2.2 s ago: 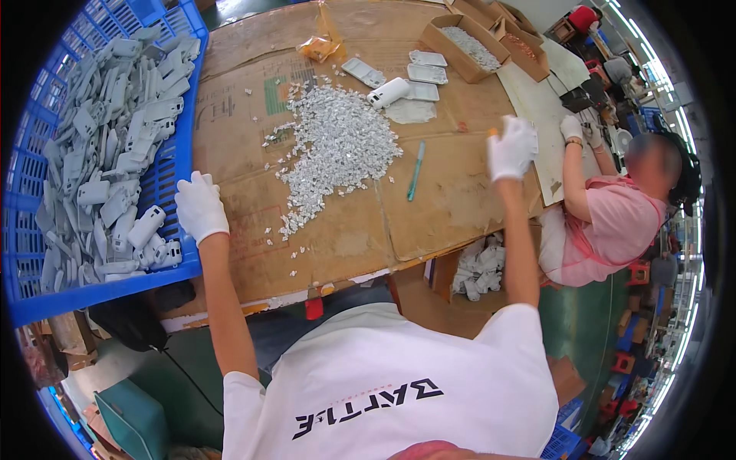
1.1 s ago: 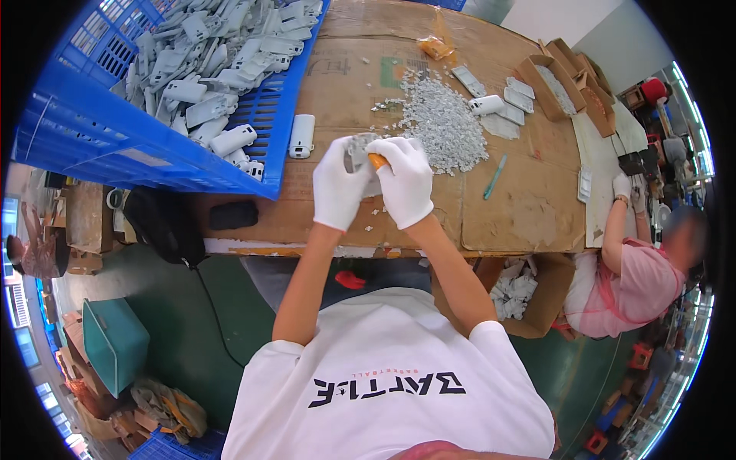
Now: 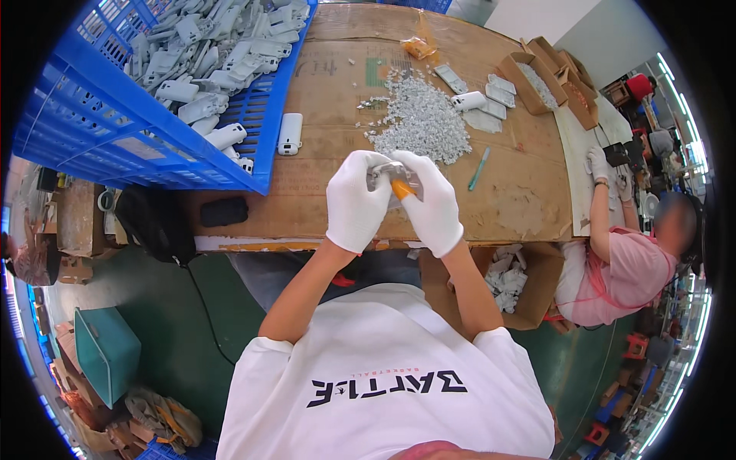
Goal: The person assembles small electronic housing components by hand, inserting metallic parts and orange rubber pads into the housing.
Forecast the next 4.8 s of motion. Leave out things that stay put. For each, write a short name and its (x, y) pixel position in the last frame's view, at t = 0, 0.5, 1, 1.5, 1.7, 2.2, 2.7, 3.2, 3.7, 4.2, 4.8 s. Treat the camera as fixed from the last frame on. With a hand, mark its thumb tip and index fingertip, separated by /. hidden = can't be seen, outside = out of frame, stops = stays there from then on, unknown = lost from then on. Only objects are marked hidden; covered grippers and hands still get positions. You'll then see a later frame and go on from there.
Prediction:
white plastic housing shell: (385, 178) (385, 178) (380, 185) (354, 184) (348, 188) (368, 187) (561, 167) stops
white plastic housing shell: (290, 133) (290, 133) (290, 133) (290, 133) (290, 133) (290, 133) (290, 133) (301, 139) (312, 144) (323, 149) (364, 177)
left hand: (381, 174)/(383, 163) (380, 176)/(381, 163) (378, 195)/(380, 169) (358, 197)/(354, 170) (352, 201)/(349, 174) (366, 199)/(365, 171) (298, 136)/(288, 116) (305, 132)/(302, 122) (307, 128)/(308, 122) (312, 137)/(306, 126) (375, 182)/(365, 158)
right hand: (400, 187)/(399, 157) (389, 216)/(392, 182) (372, 217)/(388, 182) (360, 217)/(362, 184) (356, 220)/(352, 190) (368, 213)/(369, 185) (552, 171)/(561, 165) (430, 167)/(430, 167) (430, 173)/(430, 167) (432, 172)/(431, 164) (376, 177)/(374, 167)

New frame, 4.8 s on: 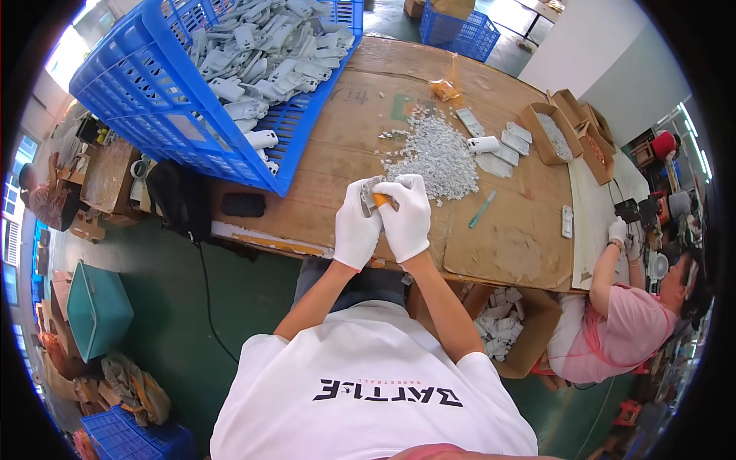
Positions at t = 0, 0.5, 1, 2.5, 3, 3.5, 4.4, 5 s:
white plastic housing shell: (371, 195) (368, 199) (374, 186) (407, 202) (528, 201) hidden hidden hidden
bunch of white plastic housing shells: hidden hidden hidden hidden hidden hidden (294, 98) (307, 134)
left hand: (381, 203)/(376, 180) (365, 193)/(365, 181) (366, 182)/(363, 177) (403, 208)/(406, 184) (395, 211)/(397, 175) (301, 230)/(301, 207) (311, 234)/(314, 219) (309, 227)/(312, 216)
right hand: (383, 198)/(382, 188) (379, 194)/(374, 183) (380, 199)/(384, 174) (389, 225)/(412, 196) (515, 215)/(530, 200) (576, 214)/(575, 220) (285, 85)/(287, 83) (300, 130)/(305, 125)

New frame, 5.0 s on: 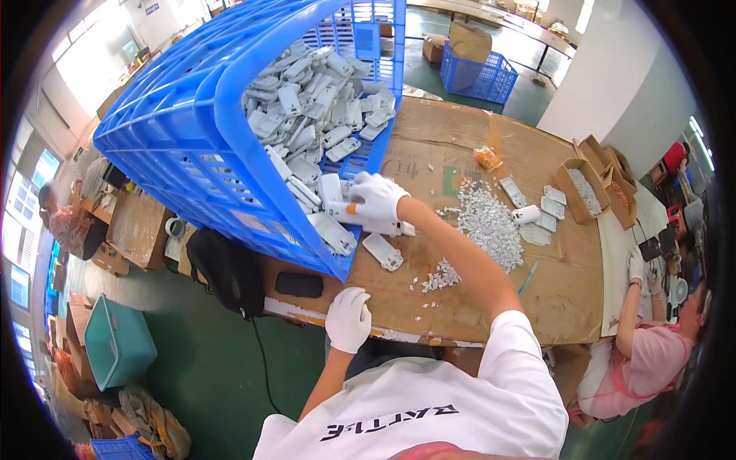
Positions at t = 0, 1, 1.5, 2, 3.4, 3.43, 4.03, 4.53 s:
white plastic housing shell: hidden hidden hidden hidden (338, 169) (340, 170) (369, 294) (384, 311)
bunch of white plastic housing shells: (357, 209) (367, 219) (372, 208) (377, 224) stops
left hand: (364, 307)/(367, 297) (363, 314)/(365, 302) (363, 307)/(366, 298) (362, 310)/(365, 300) (356, 308)/(360, 298) (356, 307)/(360, 297) (389, 309)/(379, 284) (381, 319)/(383, 312)
right hand: (353, 208)/(356, 201) (361, 129)/(359, 125) (350, 175)/(352, 176) (337, 130)/(342, 128) (362, 187)/(358, 184) (363, 188)/(360, 184) (400, 301)/(394, 293) (430, 297)/(426, 288)

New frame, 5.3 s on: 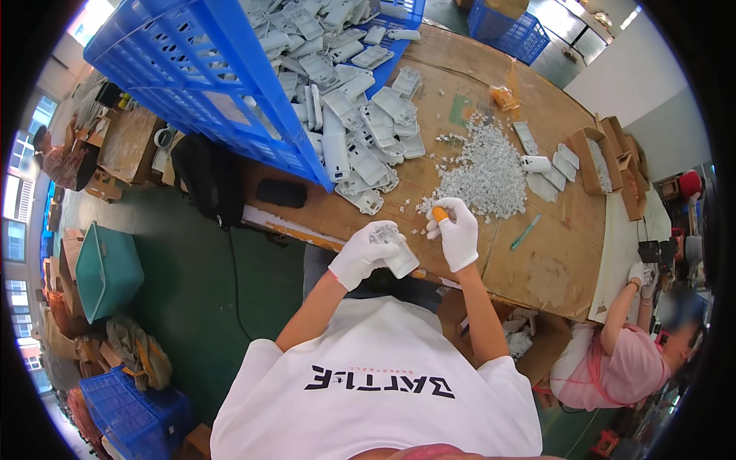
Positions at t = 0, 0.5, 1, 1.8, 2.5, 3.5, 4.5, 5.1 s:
white plastic housing shell: (393, 251) (393, 232) (405, 232) (403, 232) (409, 243) (416, 245) (419, 248) (580, 249)
left hand: (394, 243)/(394, 227) (398, 237)/(393, 212) (397, 239)/(406, 213) (395, 231)/(398, 212) (407, 254)/(415, 219) (411, 253)/(413, 232) (416, 254)/(421, 231) (405, 209)/(412, 192)
right hand: (437, 213)/(434, 207) (408, 237)/(408, 227) (407, 233)/(410, 223) (416, 247)/(425, 222) (415, 265)/(413, 245) (415, 267)/(412, 242) (417, 277)/(428, 255) (567, 255)/(570, 246)

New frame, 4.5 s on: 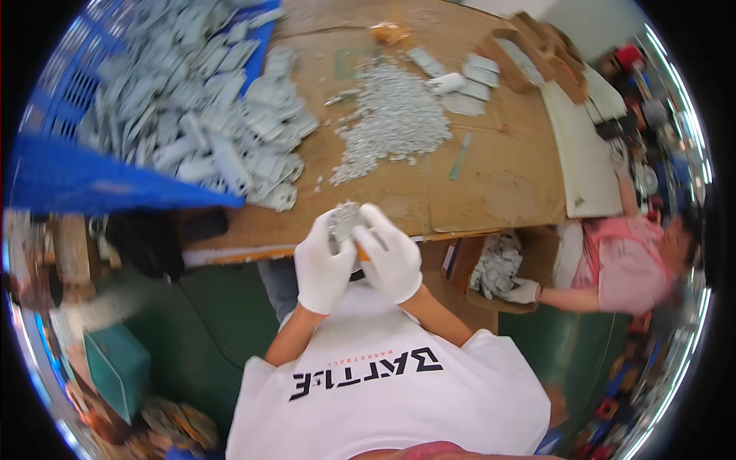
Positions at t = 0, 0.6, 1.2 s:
white plastic housing shell: (345, 224) (529, 151) hidden
left hand: (345, 232)/(339, 207) (317, 193)/(316, 172) (273, 202)/(267, 190)
right hand: (358, 253)/(356, 228) (517, 162)/(517, 152) (423, 175)/(416, 162)

